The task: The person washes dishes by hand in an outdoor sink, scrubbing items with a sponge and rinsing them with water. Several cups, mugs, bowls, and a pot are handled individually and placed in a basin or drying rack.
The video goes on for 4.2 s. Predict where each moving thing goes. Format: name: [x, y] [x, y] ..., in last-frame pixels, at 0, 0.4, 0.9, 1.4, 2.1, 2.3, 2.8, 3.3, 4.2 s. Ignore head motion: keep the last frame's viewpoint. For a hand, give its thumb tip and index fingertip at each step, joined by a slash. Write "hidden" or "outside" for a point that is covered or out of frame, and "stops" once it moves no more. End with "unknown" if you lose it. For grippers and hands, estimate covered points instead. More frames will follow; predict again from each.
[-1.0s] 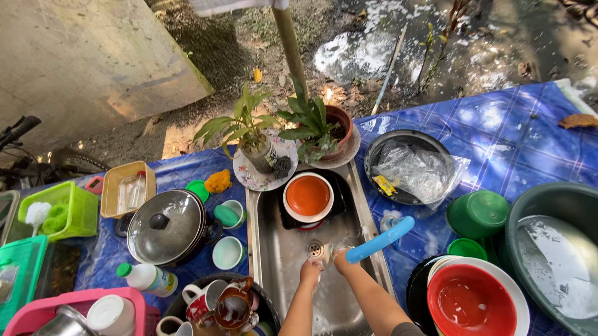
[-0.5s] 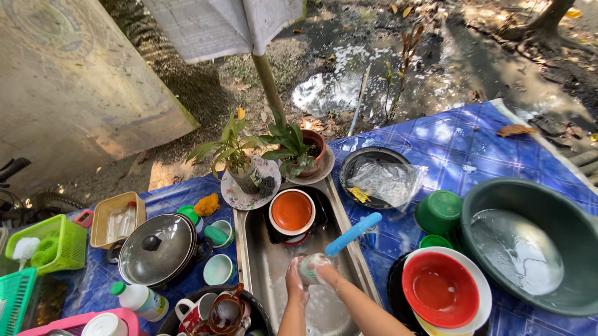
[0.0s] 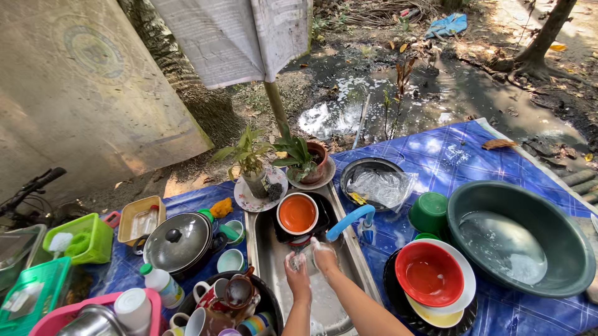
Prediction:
white soapy scouring pad: [299, 260] [296, 271] [298, 280] [304, 280] [300, 280] [308, 281] [304, 276] [303, 278] [301, 280]
green sponge: [300, 269] [292, 274] [293, 285] [305, 277] [308, 282] hidden hidden hidden [302, 271]
left hand: [301, 256]/[295, 254] [283, 263]/[296, 262] [283, 265]/[291, 265] [288, 270]/[287, 266] [280, 267]/[291, 260] [296, 258]/[304, 258] [287, 270]/[294, 259] [296, 272]/[310, 273] [292, 283]/[308, 269]
right hand: [307, 241]/[311, 251] [302, 289]/[294, 279] [297, 287]/[297, 286] [313, 262]/[306, 265] [314, 268]/[301, 267] [295, 299]/[294, 277] [309, 268]/[310, 263] [290, 296]/[300, 292] [292, 293]/[286, 274]

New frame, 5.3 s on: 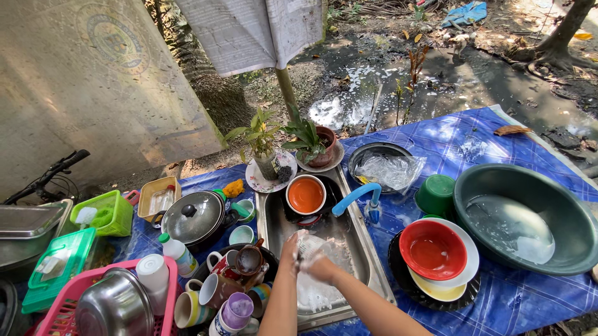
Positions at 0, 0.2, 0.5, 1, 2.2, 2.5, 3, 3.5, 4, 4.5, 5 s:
white soapy scouring pad: [309, 248] [312, 251] [316, 238] [312, 241] [310, 239] [309, 243] [297, 234] [300, 236] [303, 240] [301, 240] [308, 247]
green sponge: hidden hidden hidden hidden hidden hidden hidden hidden [319, 227] [320, 228] [331, 229]
left hand: [298, 229]/[308, 229] [299, 233]/[305, 235] [299, 234]/[302, 228] [295, 232]/[304, 232] [291, 225]/[303, 225] [298, 232]/[311, 232] [286, 240]/[299, 228] [293, 237]/[311, 229] [297, 245]/[309, 234] [296, 246]/[307, 234] [307, 248]/[314, 239]
right hand: [303, 265]/[303, 258] [302, 271]/[303, 265] [320, 231]/[321, 233] [302, 260]/[307, 254] [307, 255]/[313, 248] [303, 234]/[307, 232] [296, 252]/[291, 236] [304, 244]/[301, 229] [318, 232]/[317, 225] [323, 229]/[323, 224] [330, 226]/[332, 225]

